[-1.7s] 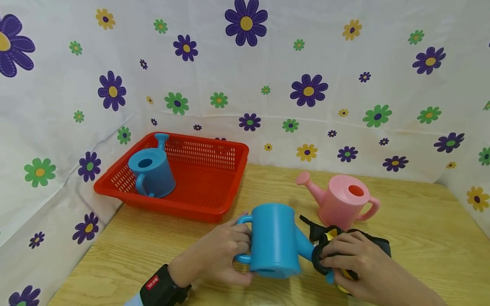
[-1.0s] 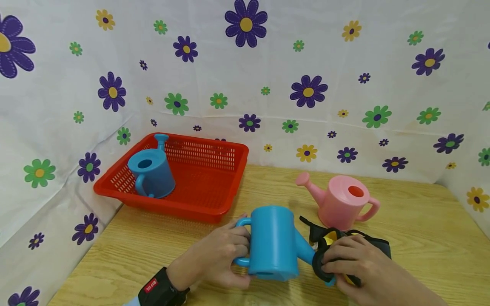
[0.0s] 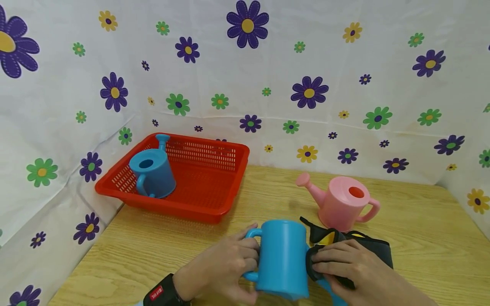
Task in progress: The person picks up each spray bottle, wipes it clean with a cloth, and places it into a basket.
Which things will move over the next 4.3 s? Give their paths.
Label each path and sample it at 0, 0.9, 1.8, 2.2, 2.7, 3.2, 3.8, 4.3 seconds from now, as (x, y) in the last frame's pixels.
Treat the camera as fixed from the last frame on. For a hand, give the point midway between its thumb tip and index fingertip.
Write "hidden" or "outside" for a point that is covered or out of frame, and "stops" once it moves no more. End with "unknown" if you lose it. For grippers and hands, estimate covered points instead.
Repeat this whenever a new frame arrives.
blue watering can: (283, 258) (199, 160) (184, 178) stops
pink watering can: (343, 203) (343, 203) (343, 203) (343, 203) (343, 203) (319, 209) (301, 218) (298, 217)
black and yellow cloth: (351, 250) (352, 253) (352, 253) (352, 253) (380, 267) (378, 273) (369, 270) (360, 274)
left hand: (248, 276) (194, 194) (175, 188) (172, 190) (174, 191) (216, 230) (264, 205) (266, 210)
right hand: (302, 267) (329, 267) (326, 267) (327, 266) (359, 209) (326, 229) (323, 260) (329, 234)

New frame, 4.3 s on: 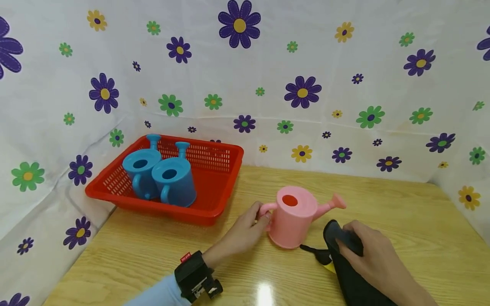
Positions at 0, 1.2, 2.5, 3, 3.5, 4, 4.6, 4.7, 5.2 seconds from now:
pink watering can: (292, 217) (293, 234) (285, 231) (286, 238) (287, 243) (285, 244) (282, 237) (281, 236) (278, 229)
black and yellow cloth: (354, 274) (317, 280) (339, 278) (320, 286) (316, 285) (315, 285) stops
left hand: (261, 210) (263, 216) (248, 212) (249, 217) (250, 219) (249, 221) (242, 218) (241, 217) (237, 214)
right hand: (323, 234) (283, 224) (268, 272) (276, 252) (285, 238) (286, 235) (279, 247) (278, 250) (274, 264)

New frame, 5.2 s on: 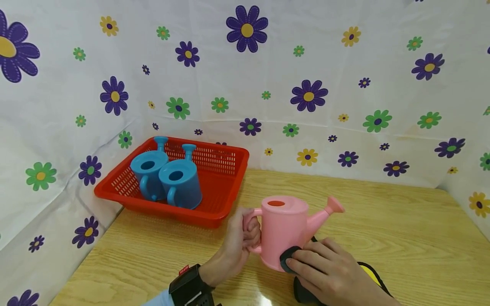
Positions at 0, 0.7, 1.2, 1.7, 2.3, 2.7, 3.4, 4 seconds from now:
pink watering can: (284, 232) (281, 231) (281, 234) (285, 243) (289, 246) (287, 243) (280, 237) (276, 231)
black and yellow cloth: (318, 289) (338, 284) (319, 291) (319, 290) (320, 287) (319, 286) (316, 287) (315, 286)
right hand: (280, 266) (280, 285) (283, 277) (290, 256) (298, 238) (297, 236) (291, 251) (292, 263)

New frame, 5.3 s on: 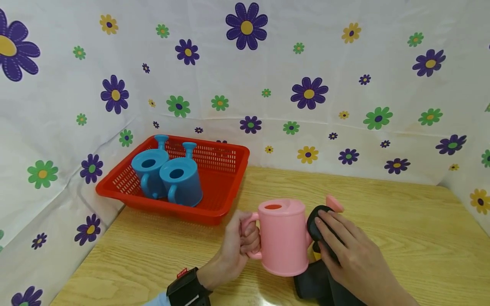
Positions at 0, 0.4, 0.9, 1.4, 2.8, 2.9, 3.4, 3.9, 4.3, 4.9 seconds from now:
pink watering can: (283, 237) (283, 236) (283, 235) (284, 230) (285, 218) stops
black and yellow cloth: (323, 279) (326, 275) (325, 275) (319, 278) (341, 276) (342, 276) (342, 273) (341, 272) (341, 272) (321, 282)
right hand: (305, 228) (314, 221) (312, 222) (300, 230) (284, 251) (285, 251) (281, 254) (276, 259) (279, 256) (293, 243)

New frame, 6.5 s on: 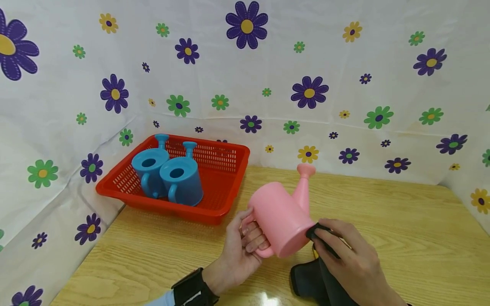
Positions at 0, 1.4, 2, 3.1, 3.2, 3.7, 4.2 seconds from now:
pink watering can: (281, 218) (282, 215) (280, 216) (287, 241) (285, 240) (294, 247) (296, 254)
black and yellow cloth: (321, 279) (349, 276) (322, 282) (376, 243) (374, 245) (372, 242) (362, 263)
left hand: (242, 215) (240, 214) (238, 213) (250, 237) (249, 234) (254, 237) (255, 240)
right hand: (304, 233) (278, 261) (295, 243) (340, 190) (336, 191) (311, 200) (295, 226)

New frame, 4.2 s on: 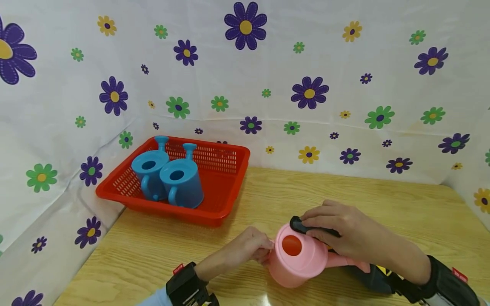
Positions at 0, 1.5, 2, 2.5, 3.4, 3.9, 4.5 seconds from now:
pink watering can: (297, 256) (292, 248) (291, 249) (292, 252) (300, 256) (304, 266) (303, 267)
black and yellow cloth: (364, 265) (330, 232) (327, 232) (328, 234) (348, 248) (349, 264) (329, 248)
left hand: (256, 242) (252, 236) (252, 237) (253, 240) (262, 260) (262, 272) (263, 276)
right hand: (295, 228) (299, 259) (302, 255) (305, 247) (311, 227) (294, 229) (288, 242)

